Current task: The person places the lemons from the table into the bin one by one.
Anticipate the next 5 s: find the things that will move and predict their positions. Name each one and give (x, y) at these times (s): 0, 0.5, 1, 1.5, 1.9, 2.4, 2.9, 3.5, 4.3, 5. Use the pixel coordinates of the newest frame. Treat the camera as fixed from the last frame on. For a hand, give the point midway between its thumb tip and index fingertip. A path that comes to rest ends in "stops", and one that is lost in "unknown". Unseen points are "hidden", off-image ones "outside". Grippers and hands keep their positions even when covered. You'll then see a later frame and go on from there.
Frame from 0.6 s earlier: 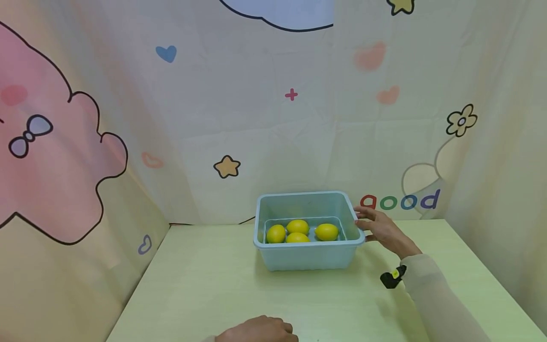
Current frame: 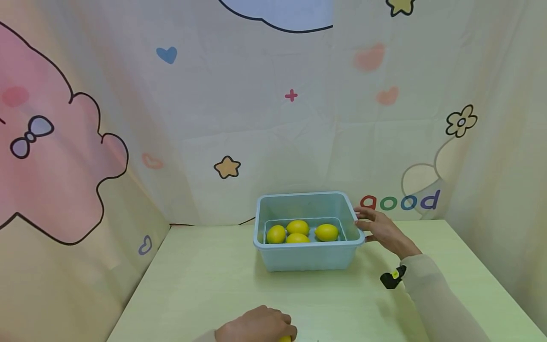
yellow lemon: (284, 339) (280, 315) (278, 299) (279, 286) (282, 266) (287, 245) (291, 227) (299, 210) (295, 199) (292, 208)
left hand: (291, 337) (288, 309) (287, 295) (288, 281) (290, 262) (296, 242) (300, 226) (307, 212) (303, 202) (302, 210)

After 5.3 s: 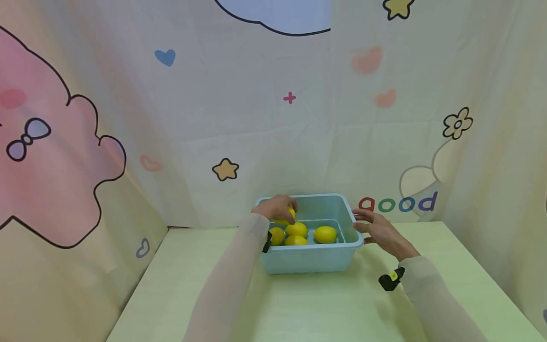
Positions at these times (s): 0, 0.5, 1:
yellow lemon: (289, 215) (276, 233) (276, 233)

